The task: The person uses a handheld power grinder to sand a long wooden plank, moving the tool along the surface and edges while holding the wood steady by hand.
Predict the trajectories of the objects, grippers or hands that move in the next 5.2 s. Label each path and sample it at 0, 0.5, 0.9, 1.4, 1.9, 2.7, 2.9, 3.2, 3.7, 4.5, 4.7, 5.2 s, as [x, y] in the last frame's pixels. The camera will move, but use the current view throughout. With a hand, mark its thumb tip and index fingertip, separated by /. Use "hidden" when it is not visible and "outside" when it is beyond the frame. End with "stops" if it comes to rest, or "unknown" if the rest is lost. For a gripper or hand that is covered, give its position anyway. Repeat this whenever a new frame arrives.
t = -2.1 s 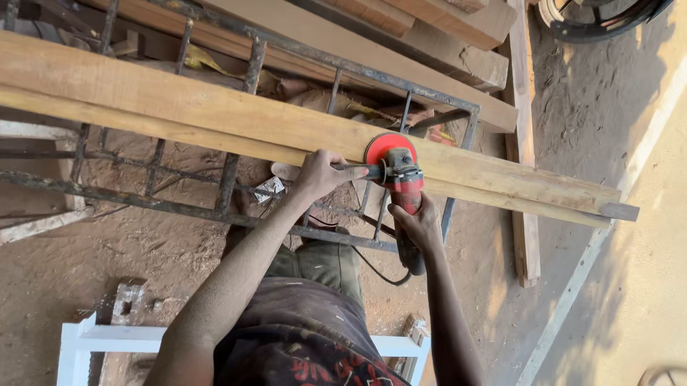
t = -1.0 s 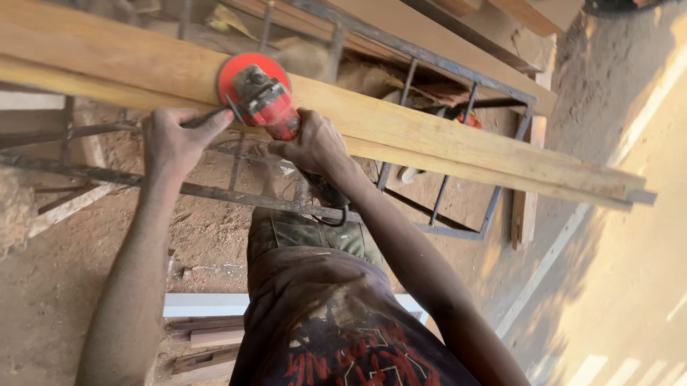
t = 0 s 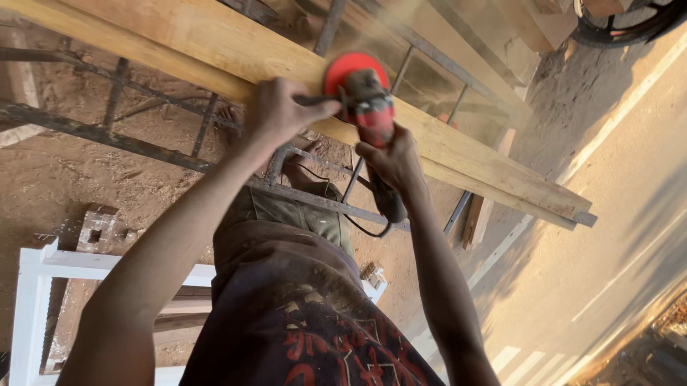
red angle grinder with sanding disc: [371, 115] [179, 67] [409, 155] [523, 221] [413, 139] [356, 125] [418, 153] [479, 177] [560, 215] [431, 131] [315, 66] [347, 88]
left hand: [334, 105]/[297, 118] [123, 78]/[113, 88] [374, 155]/[351, 156] [506, 211]/[471, 212] [379, 136]/[347, 151] [322, 132]/[305, 141] [389, 153]/[352, 163] [455, 173]/[421, 180] [544, 206]/[504, 207] [409, 132]/[382, 133] [281, 71]/[262, 87] [315, 87]/[294, 102]
right hand: [362, 149]/[372, 137] [190, 109]/[220, 90] [406, 186]/[416, 176] [510, 245]/[514, 239] [403, 174]/[411, 162] [352, 163]/[373, 147] [412, 185]/[424, 175] [476, 210]/[482, 201] [544, 241]/[544, 238] [420, 164]/[431, 144] [315, 107]/[334, 88] [341, 125]/[362, 112]

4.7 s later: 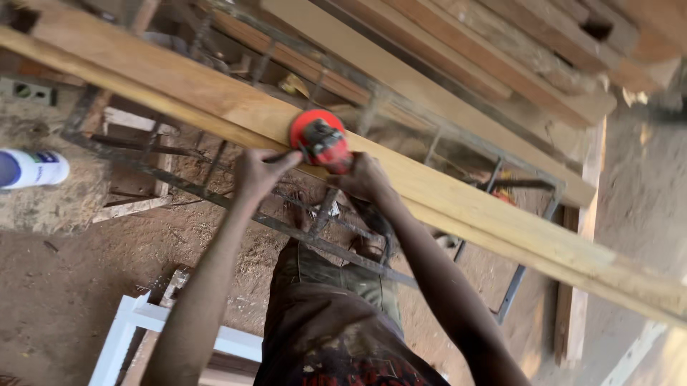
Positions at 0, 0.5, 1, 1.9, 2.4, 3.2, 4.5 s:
red angle grinder with sanding disc: [330, 150] [356, 167] [567, 249] [648, 298] [484, 204] [547, 215] [549, 232]
left hand: [299, 157]/[286, 169] [326, 169]/[310, 181] [547, 245]/[512, 246] [638, 285]/[598, 280] [467, 211]/[446, 213] [526, 213]/[501, 214] [533, 236]/[511, 227]
right hand: [330, 183]/[349, 165] [350, 199]/[372, 185] [562, 280]/[565, 271] [628, 319]/[628, 314] [482, 236]/[485, 219] [539, 246]/[540, 236] [543, 262]/[549, 244]

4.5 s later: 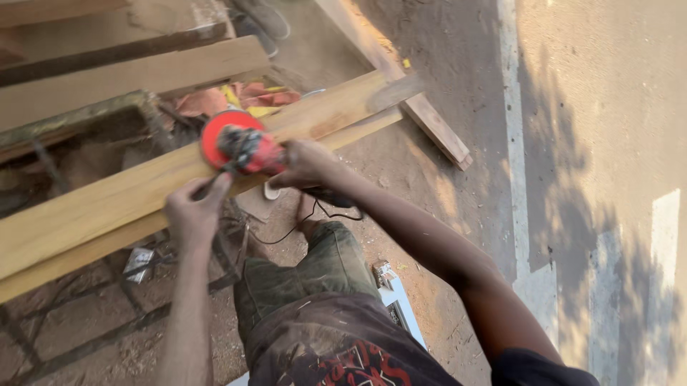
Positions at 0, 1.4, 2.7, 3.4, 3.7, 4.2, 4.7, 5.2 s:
red angle grinder with sanding disc: [258, 153] [472, 160] [178, 207] [402, 172] [349, 175] [312, 181] [493, 166] [416, 234]
left hand: [227, 177]/[216, 179] [440, 159]/[425, 156] [149, 240]/[144, 240] [369, 184]/[358, 181] [315, 190]/[308, 192] [282, 204]/[274, 203] [462, 159]/[444, 157] [370, 223]/[364, 212]
right hand: [274, 186]/[285, 158] [464, 183]/[466, 171] [198, 240]/[200, 212] [403, 203]/[411, 191] [355, 210]/[361, 194] [322, 209]/[330, 192] [482, 188]/[482, 182] [405, 257]/[410, 244]

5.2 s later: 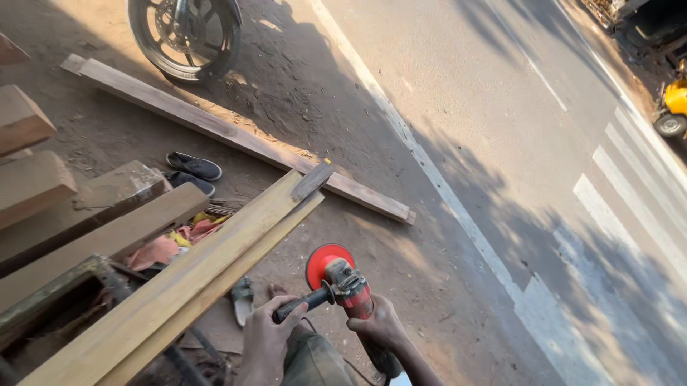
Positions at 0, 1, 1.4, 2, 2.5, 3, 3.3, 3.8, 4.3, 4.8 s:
red angle grinder with sanding disc: [352, 295] outside outside outside outside outside outside outside outside outside
left hand: [305, 303]/[297, 295] outside outside outside outside outside outside outside outside outside
right hand: [351, 321]/[353, 306] outside outside outside outside outside outside outside outside outside

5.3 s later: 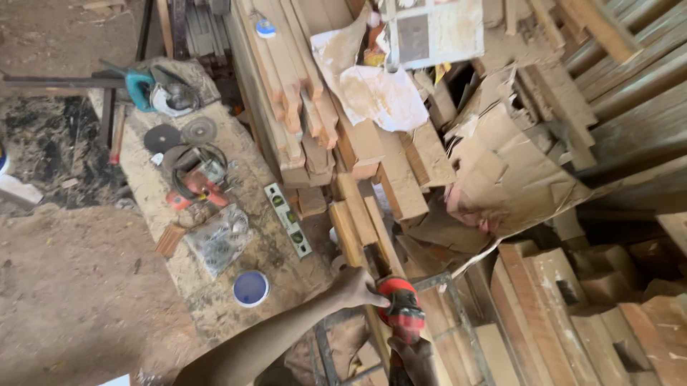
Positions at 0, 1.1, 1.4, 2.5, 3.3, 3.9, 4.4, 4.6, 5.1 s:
red angle grinder with sanding disc: [405, 316] [470, 351] [408, 247] outside [451, 282] [468, 324] [438, 229] [418, 209] [436, 262]
left hand: [385, 310]/[370, 300] [456, 324]/[436, 312] [394, 232]/[388, 227] outside/[445, 376] [434, 263]/[419, 258] [449, 302]/[433, 293] [414, 213]/[399, 206] [396, 192]/[383, 188] [417, 244]/[405, 240]
right hand: [396, 339]/[399, 340] [445, 362]/[451, 367] [385, 267]/[394, 275] outside [435, 301]/[438, 305] [450, 338]/[448, 347] [420, 245]/[423, 248] [404, 229]/[405, 234] [421, 278]/[423, 284]

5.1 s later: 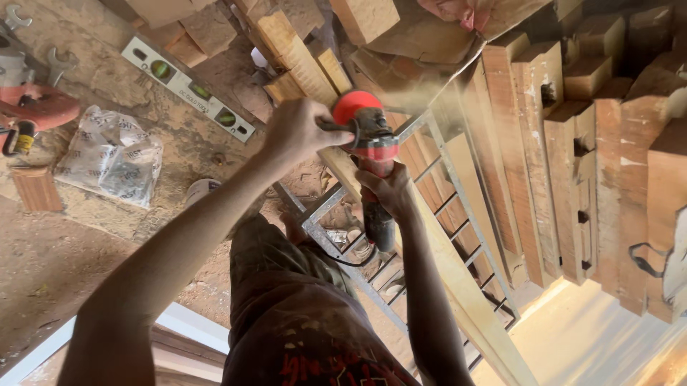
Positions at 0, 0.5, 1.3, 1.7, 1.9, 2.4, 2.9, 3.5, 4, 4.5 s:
red angle grinder with sanding disc: [375, 150] [364, 112] [329, 74] [334, 71] [344, 87] [294, 39] [390, 141] [379, 127] [319, 72] [416, 185]
left hand: [347, 137]/[332, 133] [329, 100]/[315, 100] [289, 64]/[275, 63] [293, 56]/[278, 59] [307, 77]/[292, 79] [254, 32]/[238, 38] [363, 129]/[345, 126] [350, 106]/[336, 102] [281, 65]/[269, 57] [390, 167]/[380, 156]
right hand: [361, 175]/[364, 176] [352, 146]/[354, 138] [320, 117]/[322, 115] [327, 110]/[331, 104] [336, 123]/[341, 120] [293, 89]/[298, 90] [372, 168]/[373, 162] [362, 151]/[363, 146] [308, 108]/[324, 102] [398, 205]/[402, 197]

